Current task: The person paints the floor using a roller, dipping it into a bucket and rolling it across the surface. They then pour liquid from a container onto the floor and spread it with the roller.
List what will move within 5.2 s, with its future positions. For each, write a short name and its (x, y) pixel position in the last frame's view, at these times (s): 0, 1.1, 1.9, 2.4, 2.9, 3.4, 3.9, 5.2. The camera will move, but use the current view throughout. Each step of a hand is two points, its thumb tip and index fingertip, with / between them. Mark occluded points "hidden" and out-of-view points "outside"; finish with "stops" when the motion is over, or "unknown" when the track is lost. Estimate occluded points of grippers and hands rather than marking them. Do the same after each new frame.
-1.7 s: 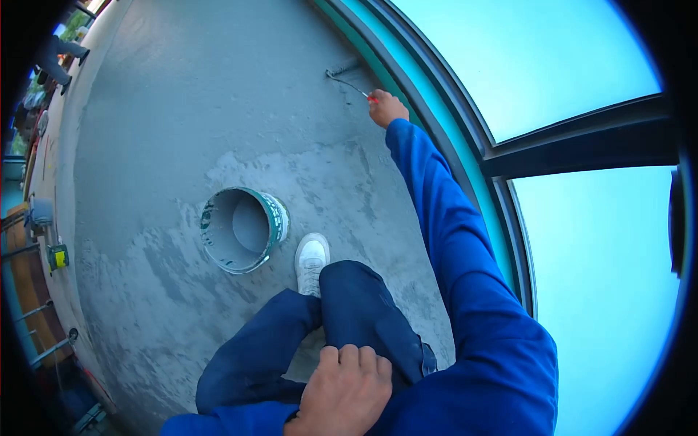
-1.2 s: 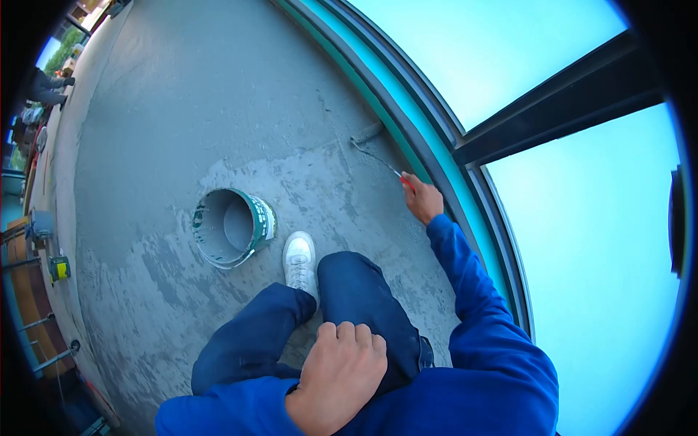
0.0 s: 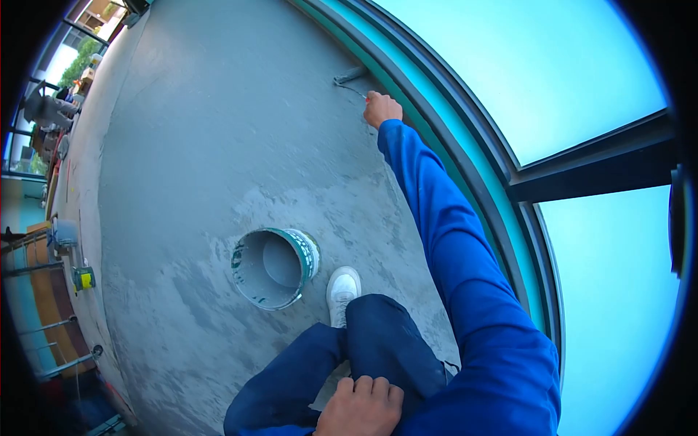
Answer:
paint roller with red handle: (351, 87) (473, 278) (489, 317) (493, 332) (481, 315) (438, 211) (415, 170) (457, 292)
left hand: (384, 407)/(379, 400) (460, 405)/(455, 395) (465, 403)/(463, 392) (461, 400)/(460, 389) (453, 403)/(451, 392) (441, 407)/(438, 400) (439, 404)/(433, 396) (435, 401)/(430, 392)
right hand: (370, 104)/(369, 100) (491, 309)/(491, 299) (507, 346)/(507, 336) (509, 360)/(510, 351) (499, 345)/(501, 335) (459, 239)/(460, 229) (432, 193)/(433, 186) (477, 324)/(478, 313)

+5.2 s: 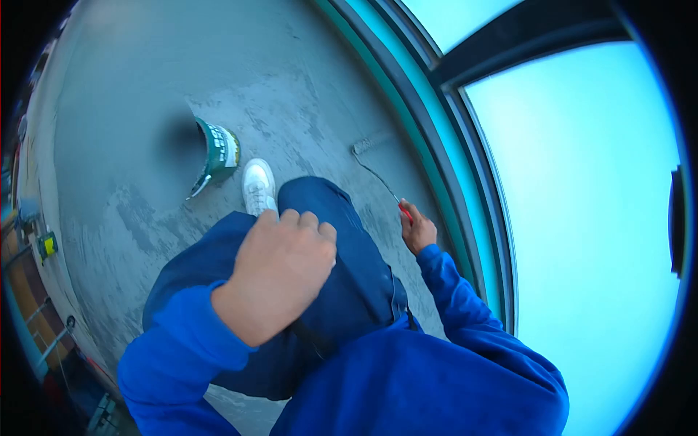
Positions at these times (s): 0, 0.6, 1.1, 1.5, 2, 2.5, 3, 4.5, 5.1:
paint roller with red handle: (377, 177) (283, 36) (270, 22) (337, 110) (408, 232) (313, 95) (260, 17) (378, 147) (289, 15)
left hand: (320, 262)/(309, 244) (261, 254)/(256, 254) (231, 249)/(231, 247) (280, 262)/(272, 259) (294, 254)/(283, 242) (252, 249)/(249, 247) (215, 246)/(215, 245) (290, 246)/(277, 233) (242, 245)/(225, 241)
right hand: (403, 215)/(404, 203) (303, 51)/(307, 46) (292, 30)/(294, 27) (366, 141)/(368, 132) (429, 269)/(430, 258) (340, 122)/(341, 113) (277, 21)/(279, 19) (404, 182)/(406, 171) (310, 21)/(310, 18)

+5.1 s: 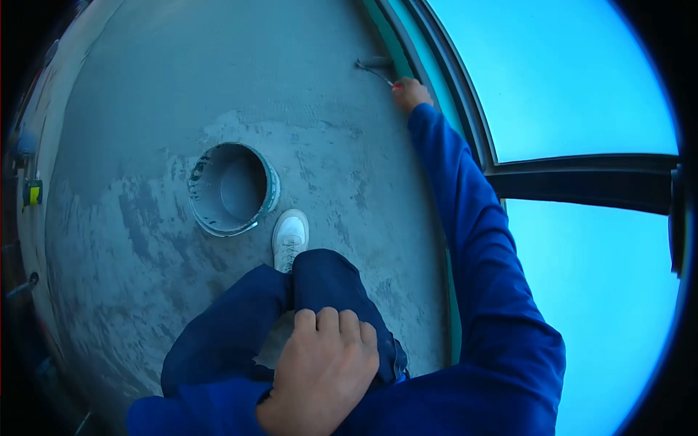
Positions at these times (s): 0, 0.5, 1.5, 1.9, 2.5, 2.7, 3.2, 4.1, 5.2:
paint roller with red handle: (377, 73) (375, 72) (434, 323) (409, 205) (416, 284) (421, 320) (385, 169) (406, 285) (216, 218)
left hand: (358, 349)/(346, 347) (343, 348)/(341, 346) (426, 385)/(415, 370) outside (312, 320)/(304, 308) (309, 310)/(302, 301) (306, 307)/(301, 297) (300, 290)/(303, 288) (336, 315)/(336, 309)
right hand: (397, 90)/(396, 86) (391, 91)/(393, 86) (443, 354)/(446, 346) (419, 236)/(419, 229) (428, 319)/(432, 309) (431, 350)/(435, 342) (403, 201)/(408, 191) (420, 325)/(424, 314) (225, 204)/(225, 201)

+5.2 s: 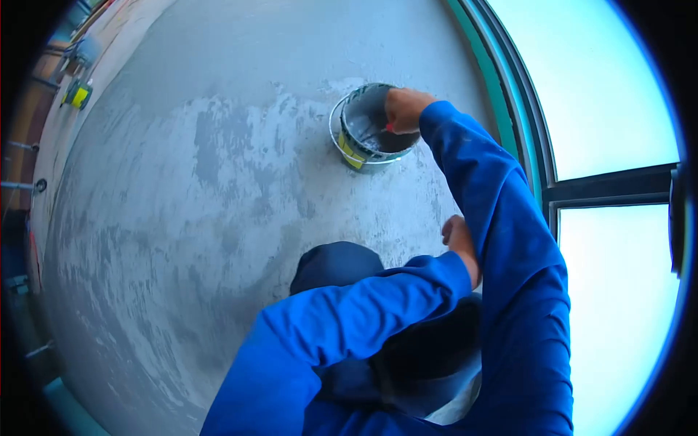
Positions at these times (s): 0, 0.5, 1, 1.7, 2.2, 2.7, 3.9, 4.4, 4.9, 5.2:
paint roller with red handle: (377, 134) (405, 135) (466, 165) (448, 278) (456, 156) (380, 140) (430, 183) (448, 269) (434, 139) (387, 136)
left hand: (460, 258)/(457, 255) (389, 331)/(394, 321) (395, 295)/(395, 278) (396, 306)/(402, 292) (389, 314)/(388, 301) (390, 314)/(388, 305) (377, 292)/(378, 274) (381, 300)/(384, 284) (380, 306)/(378, 290) (371, 313)/(375, 306)
right hand: (398, 123)/(395, 122) (455, 147)/(450, 134) (491, 205)/(495, 194) (459, 332)/(465, 325) (509, 191)/(505, 176) (398, 136)/(393, 133) (443, 221)/(446, 213) (468, 321)/(472, 312) (485, 156)/(482, 144) (403, 136)/(401, 130)

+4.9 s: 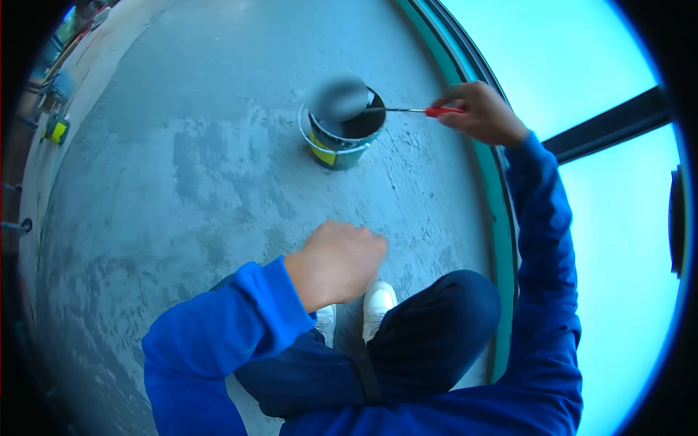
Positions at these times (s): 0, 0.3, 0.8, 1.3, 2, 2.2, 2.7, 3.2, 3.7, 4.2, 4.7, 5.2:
paint roller with red handle: (395, 109) (354, 124) (364, 126) (445, 134) (429, 243) (441, 257) (435, 204) (454, 298) (432, 194) (451, 137) (444, 143) (469, 244)
green paint bucket: (342, 124) (342, 124) (342, 124) (342, 124) (342, 124) (342, 124) (343, 124) (322, 133) (263, 164) (263, 157) stops
left hand: (372, 271)/(366, 255) (364, 281)/(367, 274) (367, 278)/(366, 263) (360, 272)/(359, 255) (323, 127)/(317, 114) (307, 106)/(300, 108) (314, 109)/(311, 117) (281, 120)/(282, 129) (207, 159)/(212, 165) (309, 128)/(302, 106) (343, 163)/(346, 145) (374, 176)/(381, 156)
right hand: (443, 114)/(438, 106) (368, 122)/(366, 118) (396, 120)/(387, 113) (496, 174)/(495, 157) (443, 286)/(446, 277) (453, 299)/(458, 290) (448, 242)/(450, 233) (460, 337)/(465, 328) (441, 230)/(443, 221) (456, 169)/(454, 173) (453, 165)/(445, 173) (483, 285)/(477, 292)

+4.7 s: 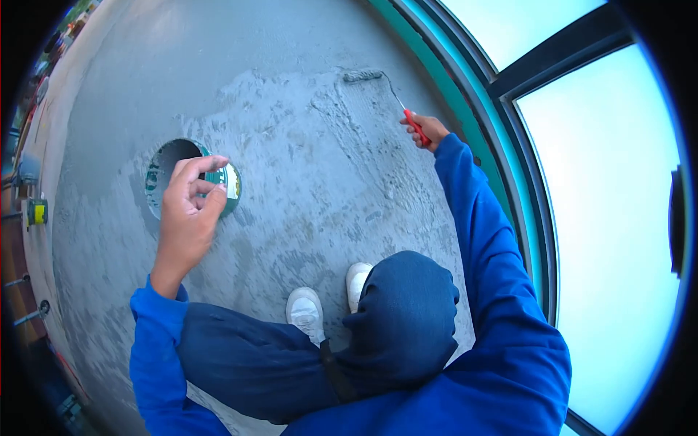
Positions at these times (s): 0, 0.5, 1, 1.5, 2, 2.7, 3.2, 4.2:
paint roller with red handle: (390, 89) (451, 199) (449, 190) (425, 178) (397, 124) (390, 76) (459, 202) (404, 92)
left hand: (220, 186)/(221, 163) (245, 196)/(252, 164) (240, 203)/(247, 169) (222, 191)/(227, 160) (224, 184)/(233, 158) (232, 167)/(241, 144) (257, 191)/(267, 164) (232, 194)/(240, 166)
right hand: (409, 112)/(402, 123) (477, 244)/(472, 253) (466, 230)/(461, 240) (448, 224)/(444, 237) (415, 162)/(412, 176) (414, 101)/(415, 115) (479, 246)/(475, 255) (425, 115)/(427, 131)

